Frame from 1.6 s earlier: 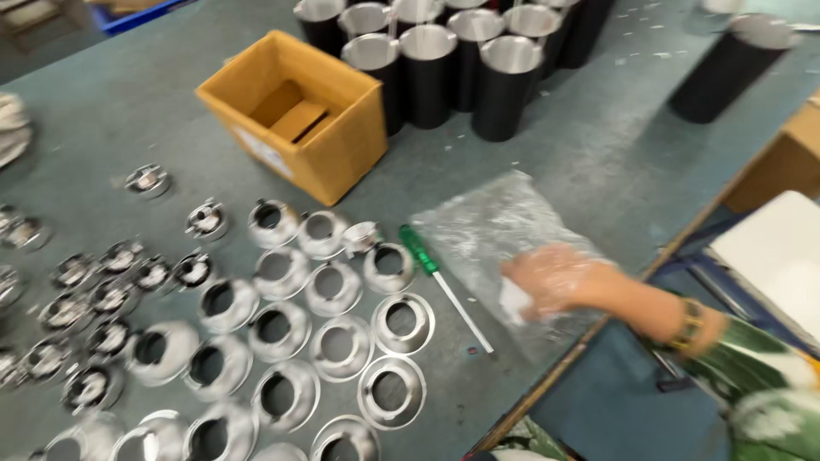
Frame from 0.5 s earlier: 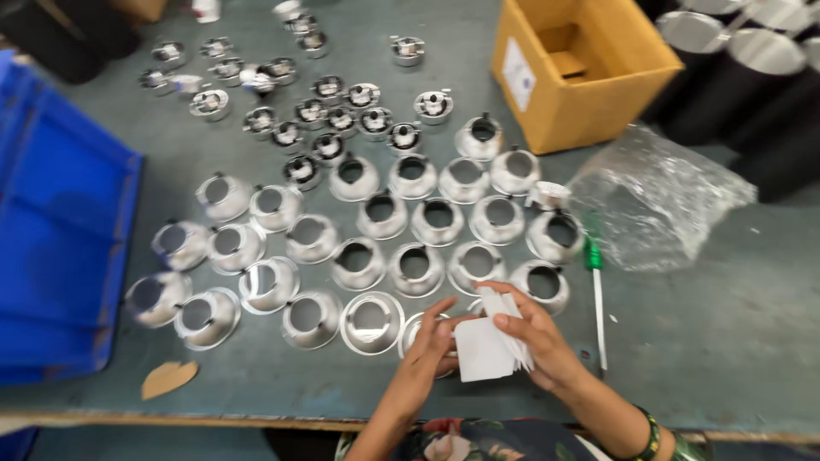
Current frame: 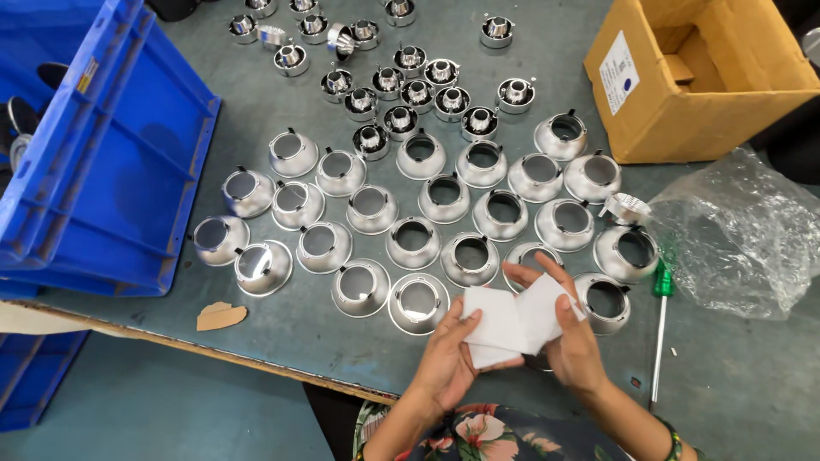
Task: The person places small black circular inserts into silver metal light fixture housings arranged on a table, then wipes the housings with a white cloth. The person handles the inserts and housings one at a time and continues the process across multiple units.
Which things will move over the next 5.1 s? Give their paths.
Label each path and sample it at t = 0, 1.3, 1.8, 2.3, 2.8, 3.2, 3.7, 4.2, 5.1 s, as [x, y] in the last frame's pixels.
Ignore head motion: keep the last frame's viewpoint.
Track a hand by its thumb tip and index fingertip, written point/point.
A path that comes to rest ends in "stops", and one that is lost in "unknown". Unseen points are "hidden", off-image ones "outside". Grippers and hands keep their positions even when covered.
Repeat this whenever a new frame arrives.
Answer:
stack of white paper-wrapped discs: [516, 320] [461, 306] [409, 338] [407, 311] [424, 284] [436, 312] [447, 318] [450, 322] [429, 321]
left hand: [472, 308]/[485, 289] [429, 313]/[425, 281] [406, 342]/[393, 321] [384, 318]/[384, 290] [408, 303]/[430, 282] [434, 316]/[427, 289] [461, 333]/[449, 298] [455, 333]/[453, 301] [424, 323]/[420, 296]
right hand: [565, 296]/[540, 257] [500, 297]/[470, 268] [526, 300]/[522, 271] [530, 280]/[523, 255] [409, 381]/[406, 289] [468, 315]/[467, 301] [470, 319]/[462, 306] [467, 320]/[472, 306] [592, 246]/[597, 251]

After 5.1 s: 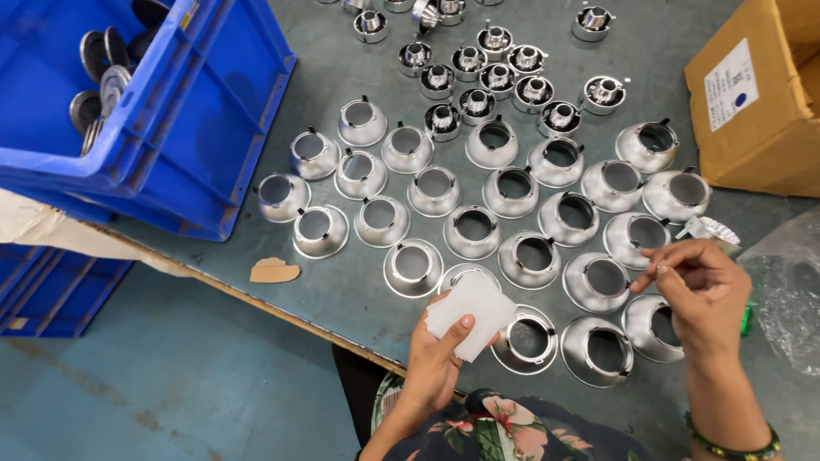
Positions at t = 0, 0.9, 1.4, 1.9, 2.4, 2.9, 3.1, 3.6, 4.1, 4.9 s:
stack of white paper-wrapped discs: [471, 314] [452, 329] [432, 339] [422, 310] [383, 323] [672, 412] [703, 388] [701, 367] [687, 376] [706, 400]
clear plastic bag: [784, 288] [784, 288] [784, 288] outside outside outside outside outside outside outside
left hand: [468, 316]/[465, 288] [445, 340]/[434, 305] [426, 337]/[409, 319] [428, 299]/[414, 285] [404, 302]/[390, 289] [646, 415]/[666, 388] [707, 386]/[744, 371] [705, 399]/[736, 354] [710, 376]/[711, 365] [707, 363]/[706, 359]
right hand: [660, 268]/[664, 274] [656, 335]/[658, 319] [631, 456]/[647, 434] outside/[783, 453] [677, 349]/[669, 320] [709, 368]/[686, 337] [735, 383]/[698, 349] [712, 360]/[685, 336] [706, 376]/[674, 345] [706, 375]/[692, 346]

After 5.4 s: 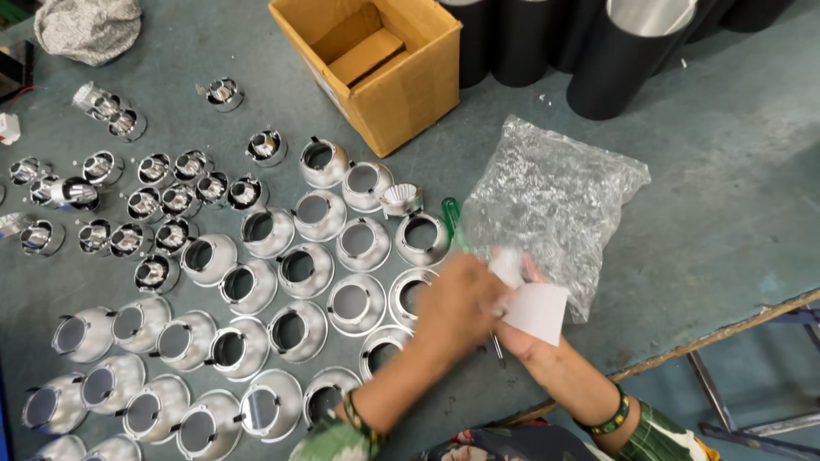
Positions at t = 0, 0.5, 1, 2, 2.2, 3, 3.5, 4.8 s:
stack of white paper-wrapped discs: [523, 295] [511, 291] [507, 289] [494, 275] [485, 267] [485, 257] [485, 251] [496, 272]
clear plastic bag: [553, 211] [561, 202] [558, 202] [556, 193] [524, 159] [492, 144] [519, 147] [544, 209]
left hand: [502, 305]/[500, 290] [464, 265]/[458, 258] [505, 291]/[498, 285] [511, 304]/[500, 292] [502, 299]/[484, 272] [431, 228]/[429, 222] [449, 218]/[429, 195] [456, 243]/[454, 225]
right hand: [528, 259]/[493, 253] [530, 259]/[507, 252] [516, 260]/[496, 258] [515, 256]/[478, 257] [516, 260]/[493, 249] [514, 243]/[488, 233] [509, 233]/[486, 230] [531, 253]/[502, 244]

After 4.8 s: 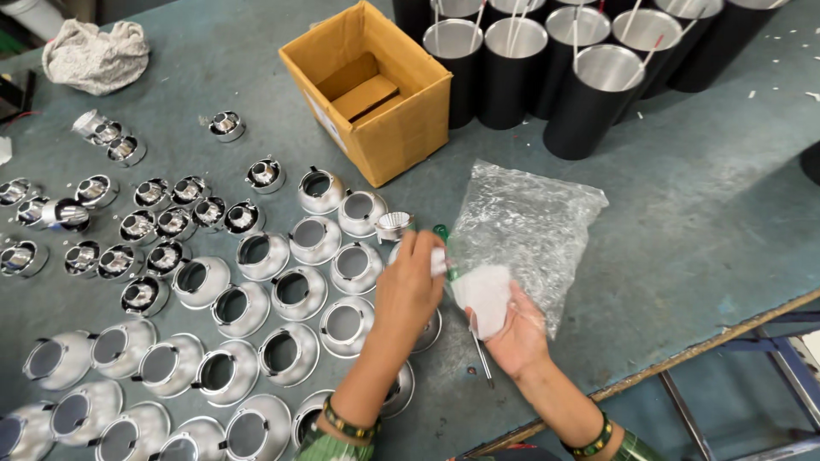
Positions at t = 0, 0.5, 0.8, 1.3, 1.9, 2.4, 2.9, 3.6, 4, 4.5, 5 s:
stack of white paper-wrapped discs: [483, 297] [490, 308] [490, 302] [499, 297] [516, 303] [510, 300] [488, 300] [500, 302] [502, 310] [501, 313] [489, 318]
left hand: [445, 268]/[444, 250] [480, 321]/[470, 293] [483, 311]/[478, 288] [496, 308]/[502, 294] [497, 293]/[507, 275] [494, 300]/[502, 280] [423, 267]/[422, 266] [495, 310]/[489, 295] [505, 331]/[502, 315] [502, 340]/[498, 325] [493, 301]/[477, 301]
right hand: [515, 280]/[487, 272] [518, 279]/[497, 280] [515, 281]/[489, 273] [518, 289]/[489, 280] [522, 288]/[497, 278] [516, 287]/[492, 277] [522, 292]/[485, 279] [523, 291]/[489, 284] [514, 294]/[480, 287] [515, 289]/[474, 280] [517, 295]/[484, 292]

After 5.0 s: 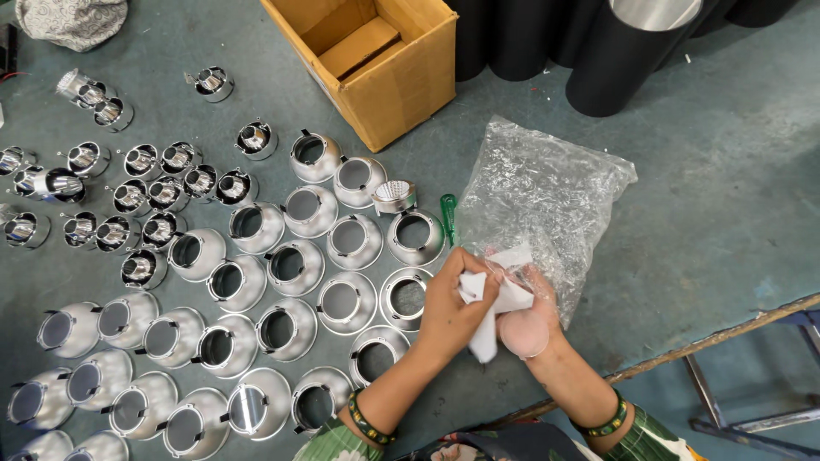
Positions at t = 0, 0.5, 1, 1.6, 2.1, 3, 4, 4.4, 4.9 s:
stack of white paper-wrapped discs: [497, 291] [495, 277] [492, 280] [490, 281] [497, 292] [495, 276] [493, 271] [492, 267] [449, 270]
clear plastic bag: [542, 205] [542, 207] [542, 206] [541, 206] [534, 201] [533, 203] [539, 201] [537, 208] [499, 208]
left hand: [499, 277]/[483, 276] [498, 308]/[500, 276] [471, 309]/[482, 295] [466, 295]/[482, 268] [501, 369]/[489, 348] [485, 326]/[493, 316] [482, 329]/[490, 291] [469, 316]/[491, 287] [458, 296]/[454, 292]
right hand: [529, 266]/[494, 261] [526, 257]/[493, 251] [525, 262]/[493, 258] [525, 265]/[492, 263] [521, 272]/[494, 258] [531, 261]/[501, 258] [522, 260]/[496, 253] [525, 257]/[498, 265] [488, 261]/[466, 258]

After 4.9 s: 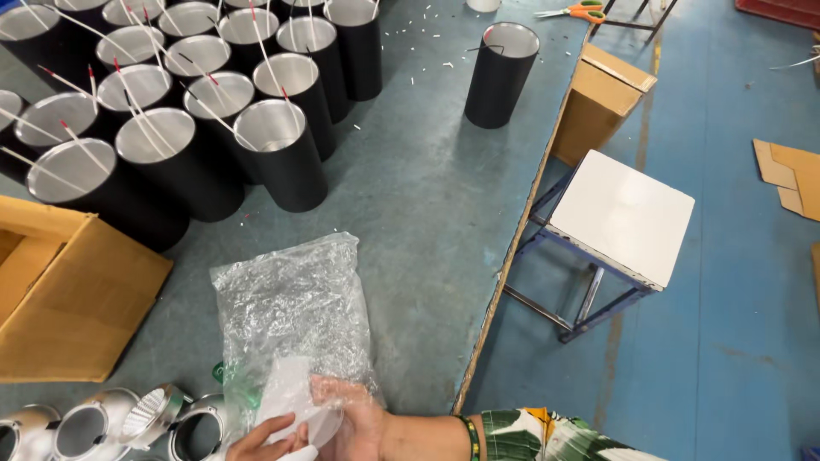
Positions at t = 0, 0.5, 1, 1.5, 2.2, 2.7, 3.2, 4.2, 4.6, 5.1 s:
stack of white paper-wrapped discs: [292, 410] [303, 421] [312, 405] [318, 403] [319, 400] [318, 403] [317, 402] [313, 407] [321, 402] [332, 405]
clear plastic bag: [295, 320] [301, 315] [321, 306] [326, 304] [331, 300] [331, 300] [332, 299] [333, 298] [340, 292] [338, 286]
left hand: [322, 421]/[316, 422] [312, 460]/[303, 458] [317, 454]/[309, 430] [323, 450]/[289, 405] [312, 428]/[284, 431] [327, 441]/[309, 426] [322, 453]/[310, 427] outside/[272, 445] [310, 442]/[301, 422] [315, 424]/[294, 427]
right hand: [317, 374]/[297, 387] [323, 378]/[291, 395] [336, 367]/[314, 382] [341, 366]/[319, 379] [347, 367]/[324, 380] [346, 357]/[315, 381] [344, 364]/[320, 379] [344, 356]/[313, 385] [346, 353]/[321, 375] [353, 354]/[328, 372]

